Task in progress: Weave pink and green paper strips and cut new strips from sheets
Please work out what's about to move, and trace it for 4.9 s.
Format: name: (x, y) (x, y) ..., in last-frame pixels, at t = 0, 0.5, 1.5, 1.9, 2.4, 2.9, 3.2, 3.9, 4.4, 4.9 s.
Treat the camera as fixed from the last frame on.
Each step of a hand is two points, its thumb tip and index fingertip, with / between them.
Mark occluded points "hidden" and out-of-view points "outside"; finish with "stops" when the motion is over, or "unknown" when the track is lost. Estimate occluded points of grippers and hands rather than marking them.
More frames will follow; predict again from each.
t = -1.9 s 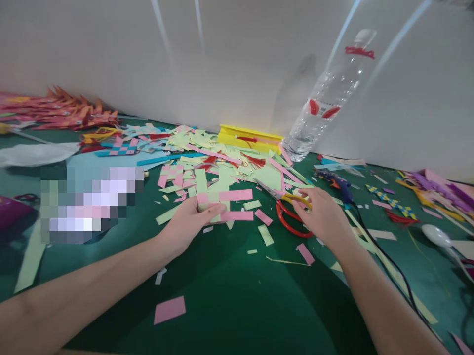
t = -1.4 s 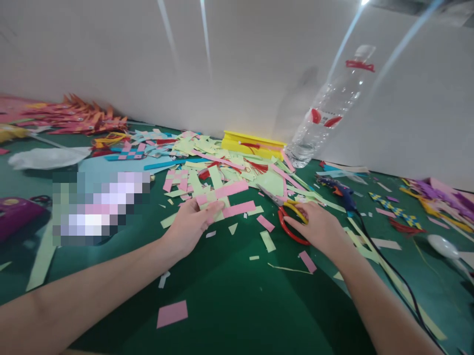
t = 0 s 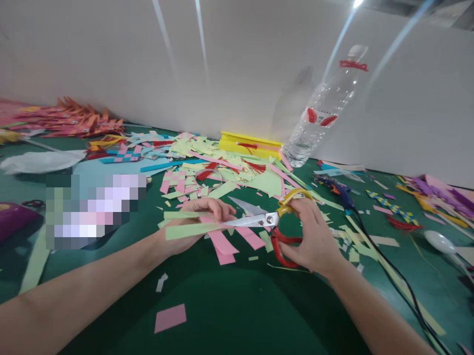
scissors with red and yellow handles: (273, 223) (266, 227) (265, 231) (267, 233) (265, 233) (266, 233) (266, 232) stops
left hand: (221, 223)/(218, 222) (219, 224)/(219, 221) (226, 231)/(229, 227) (225, 232)/(227, 225) (218, 229)/(226, 228) (203, 233)/(224, 229) (214, 227)/(225, 229) (216, 225)/(222, 225) (220, 225)/(222, 222) (222, 223)/(222, 222)
right hand: (278, 232)/(280, 205) (274, 237)/(272, 211) (276, 242)/(270, 213) (276, 247)/(268, 216) (272, 247)/(268, 216) (276, 246)/(271, 217) (276, 244)/(273, 216) (276, 242)/(274, 218) (277, 240)/(274, 217) (276, 238)/(272, 215)

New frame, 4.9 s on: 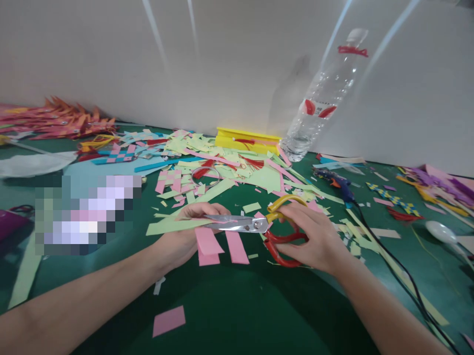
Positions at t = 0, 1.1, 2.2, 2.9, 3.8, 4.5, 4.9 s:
scissors with red and yellow handles: (264, 226) (265, 223) (284, 201) (283, 204) (291, 205) stops
woven pink and green paper strips: (204, 226) (205, 225) (226, 251) (227, 218) (226, 213) (226, 220) (230, 226)
left hand: (218, 223)/(217, 221) (224, 231)/(219, 222) (238, 250)/(243, 251) (238, 229)/(224, 226) (227, 211)/(222, 209) (231, 211)/(225, 201) (234, 220)/(227, 215)
right hand: (275, 235)/(270, 212) (275, 231)/(274, 215) (282, 209)/(288, 197) (280, 205)/(280, 202) (241, 214)/(245, 213) (247, 222)/(250, 231) (248, 219)/(251, 212)

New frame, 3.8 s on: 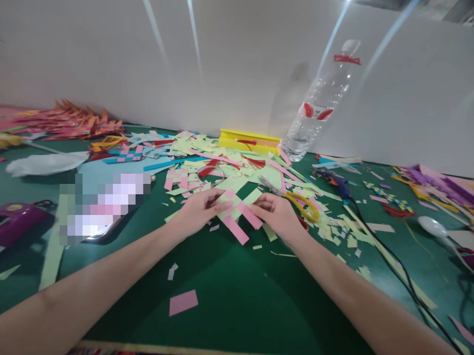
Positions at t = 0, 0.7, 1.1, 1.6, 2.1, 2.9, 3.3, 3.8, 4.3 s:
woven pink and green paper strips: (233, 207) (233, 213) (236, 219) (240, 222) (241, 221) (220, 187) (221, 185) (220, 184) (219, 180)
left hand: (234, 205)/(228, 204) (237, 204)/(230, 196) (240, 213)/(233, 209) (238, 205)/(238, 204) (239, 210)/(241, 211) (213, 181)/(211, 175) (219, 182)/(215, 182) (215, 182)/(211, 183) (215, 179)/(210, 182)
right hand: (246, 207)/(250, 207) (252, 214)/(255, 223) (254, 211)/(255, 206) (252, 213)/(250, 212) (254, 214)/(253, 214) (283, 205)/(293, 199) (284, 206)/(294, 203) (277, 208)/(287, 194) (279, 215)/(277, 201)

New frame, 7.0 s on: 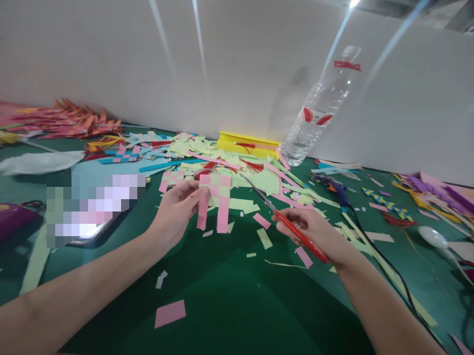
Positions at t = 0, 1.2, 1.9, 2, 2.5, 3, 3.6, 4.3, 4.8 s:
scissors with red and yellow handles: (282, 217) (278, 221) (277, 223) (276, 221) (276, 221) (271, 232) (269, 235) (266, 239) (273, 230)
woven pink and green paper strips: (215, 190) (205, 178) (209, 182) (209, 182) (199, 176) (207, 180) (207, 180) (206, 180) (201, 178)
left hand: (211, 187)/(206, 190) (198, 178)/(191, 179) (202, 181)/(198, 185) (202, 181)/(198, 185) (194, 174)/(188, 177) (201, 180)/(193, 183) (202, 180)/(194, 185) (202, 179)/(195, 184) (196, 176)/(189, 178)
right hand: (272, 227)/(268, 222) (268, 234)/(263, 224) (268, 236)/(263, 227) (268, 238)/(263, 228) (269, 233)/(267, 217) (266, 248)/(260, 227) (263, 251)/(258, 238) (268, 248)/(262, 240) (267, 246)/(265, 226)

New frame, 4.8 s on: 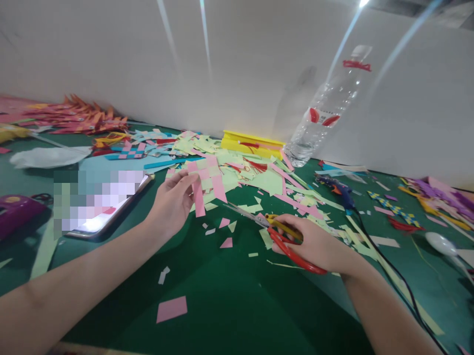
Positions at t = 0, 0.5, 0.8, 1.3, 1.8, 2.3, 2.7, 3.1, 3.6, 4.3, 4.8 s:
scissors with red and yellow handles: (276, 230) (274, 232) (276, 233) (275, 234) (273, 235) (270, 246) (271, 236) (270, 239) (270, 241) (281, 226) (293, 204)
woven pink and green paper strips: (205, 176) (212, 180) (209, 178) (214, 182) (214, 182) (213, 182) (213, 180) (220, 186) (224, 190) (222, 195) (224, 203)
left hand: (200, 174)/(193, 176) (206, 179)/(196, 180) (205, 179)/(196, 180) (210, 181)/(200, 184) (210, 181)/(199, 185) (209, 180)/(199, 182) (210, 180)/(199, 184) (215, 185)/(205, 190) (218, 190)/(209, 194) (220, 191)/(215, 191) (223, 194)/(218, 198)
right hand: (270, 246)/(268, 226) (270, 252)/(264, 234) (271, 251)/(264, 235) (271, 253)/(264, 239) (270, 250)/(264, 241) (270, 261)/(264, 247) (267, 253)/(265, 229) (266, 253)/(262, 234) (269, 254)/(261, 241) (276, 242)/(270, 227) (292, 209)/(297, 201)

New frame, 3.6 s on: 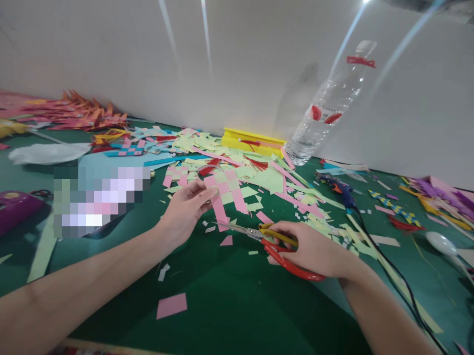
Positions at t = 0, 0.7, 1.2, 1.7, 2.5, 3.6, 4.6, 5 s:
scissors with red and yellow handles: (270, 240) (281, 224) (294, 203) (294, 204) (300, 209) stops
woven pink and green paper strips: (224, 187) (222, 193) (224, 200) (226, 203) (239, 215) (229, 221) (236, 213) (236, 212)
left hand: (218, 188)/(209, 191) (221, 188)/(215, 188) (224, 192)/(218, 195) (223, 194)/(220, 194) (236, 210)/(230, 209) (238, 210)/(237, 213) (232, 200)/(224, 205) (231, 199)/(223, 205)
right hand: (270, 252)/(262, 239) (276, 240)/(271, 225) (293, 207)/(298, 200) (295, 204)/(300, 204) (253, 226)/(252, 220) (250, 228)/(249, 233) (240, 234)/(238, 236) (244, 232)/(242, 238)

